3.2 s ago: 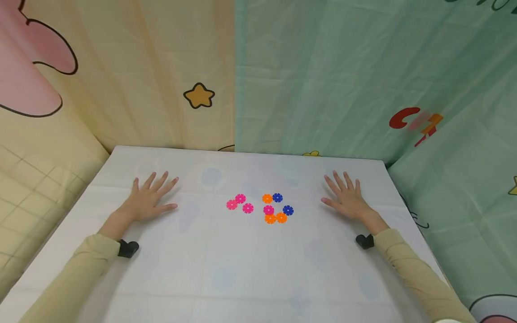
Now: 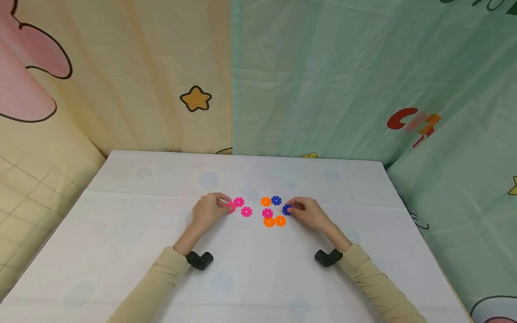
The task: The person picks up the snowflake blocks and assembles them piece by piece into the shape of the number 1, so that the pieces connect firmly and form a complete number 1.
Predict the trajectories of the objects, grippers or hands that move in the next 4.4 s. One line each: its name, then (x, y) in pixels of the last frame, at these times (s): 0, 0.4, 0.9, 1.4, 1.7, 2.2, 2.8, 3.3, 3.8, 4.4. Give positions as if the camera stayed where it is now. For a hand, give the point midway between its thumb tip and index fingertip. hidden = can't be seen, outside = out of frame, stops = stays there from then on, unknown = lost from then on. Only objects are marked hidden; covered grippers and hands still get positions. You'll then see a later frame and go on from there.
light pink snowflake block: (231, 207) (237, 201) (245, 196) (251, 197) stops
blue snowflake block: (287, 210) (282, 199) (270, 194) (265, 193) (262, 194) stops
left hand: (228, 205) (233, 201) (241, 197) (248, 195) (249, 195) stops
right hand: (286, 209) (281, 200) (270, 194) (264, 192) (263, 194) (264, 194) (262, 196) stops

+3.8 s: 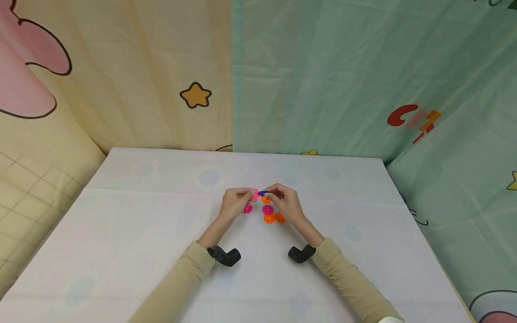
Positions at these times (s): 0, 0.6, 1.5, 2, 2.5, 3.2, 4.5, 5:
orange snowflake block: (280, 217) (280, 217) (280, 217) (280, 217) (280, 217) (281, 219) (268, 188) (266, 189)
right hand: (264, 195) (262, 196) (266, 188) (269, 194) (280, 212) (282, 221) (267, 186) (265, 188)

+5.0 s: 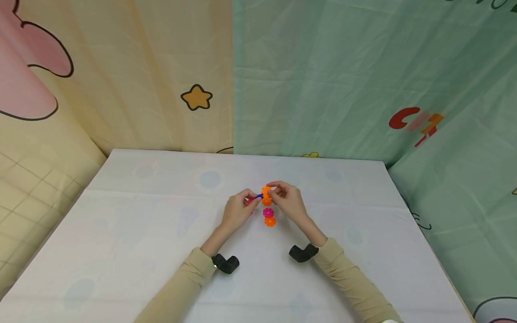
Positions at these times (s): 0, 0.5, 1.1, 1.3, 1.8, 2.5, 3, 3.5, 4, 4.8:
blue snowflake block: (259, 196) (259, 194) (257, 195) (257, 197) (254, 198) (247, 196) (245, 197) (245, 200) (246, 199) (254, 205)
orange snowflake block: (267, 192) (266, 191) (264, 193) (265, 193) (263, 195) (255, 193) (254, 194) (254, 196) (255, 195) (259, 196)
magenta snowflake block: (268, 213) (268, 213) (268, 213) (268, 213) (268, 213) (268, 213) (268, 213) (269, 212) (270, 206) (273, 186)
right hand: (266, 190) (266, 190) (265, 190) (266, 190) (266, 192) (269, 207) (265, 212) (266, 213) (269, 207) (272, 185)

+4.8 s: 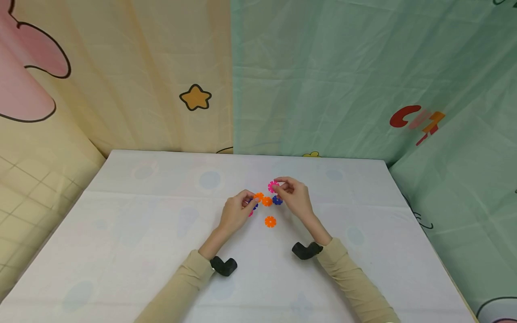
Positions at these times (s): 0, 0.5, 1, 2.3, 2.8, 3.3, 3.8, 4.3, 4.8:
blue snowflake block: (254, 205) (256, 205) (255, 203) (251, 202) (250, 205) (243, 203) hidden hidden hidden
magenta snowflake block: (273, 187) (269, 188) (268, 189) (264, 192) (263, 195) (257, 190) stops
right hand: (272, 185) (268, 186) (267, 188) (266, 190) (264, 192) (268, 203) (271, 219) (270, 224) (271, 223)

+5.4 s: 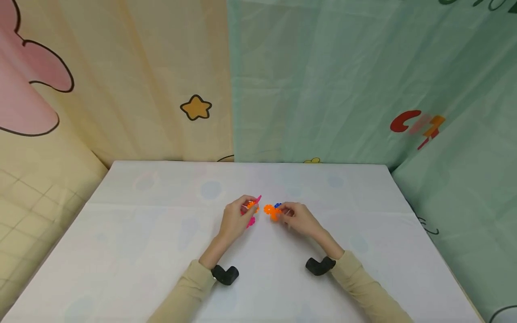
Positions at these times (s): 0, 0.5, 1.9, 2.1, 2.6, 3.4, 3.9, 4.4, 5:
orange snowflake block: (275, 214) (275, 198) (272, 194) (271, 194) (270, 195) (271, 198) (269, 198) (265, 199) (258, 197)
right hand: (276, 216) (273, 197) (270, 192) (269, 192) (269, 194) (271, 196) (271, 195) (273, 195) (279, 201)

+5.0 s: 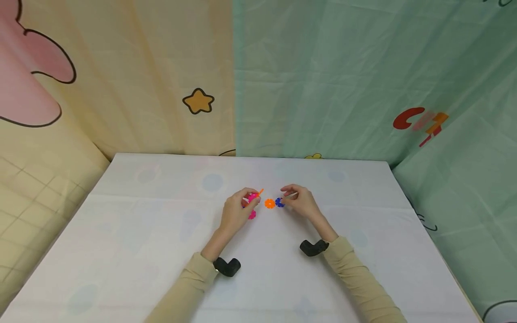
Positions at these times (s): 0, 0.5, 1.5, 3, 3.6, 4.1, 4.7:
blue snowflake block: (279, 202) (280, 201) (280, 195) (275, 190) (272, 192) (270, 194) (270, 195)
right hand: (280, 196) (278, 201) (279, 195) (273, 188) stops

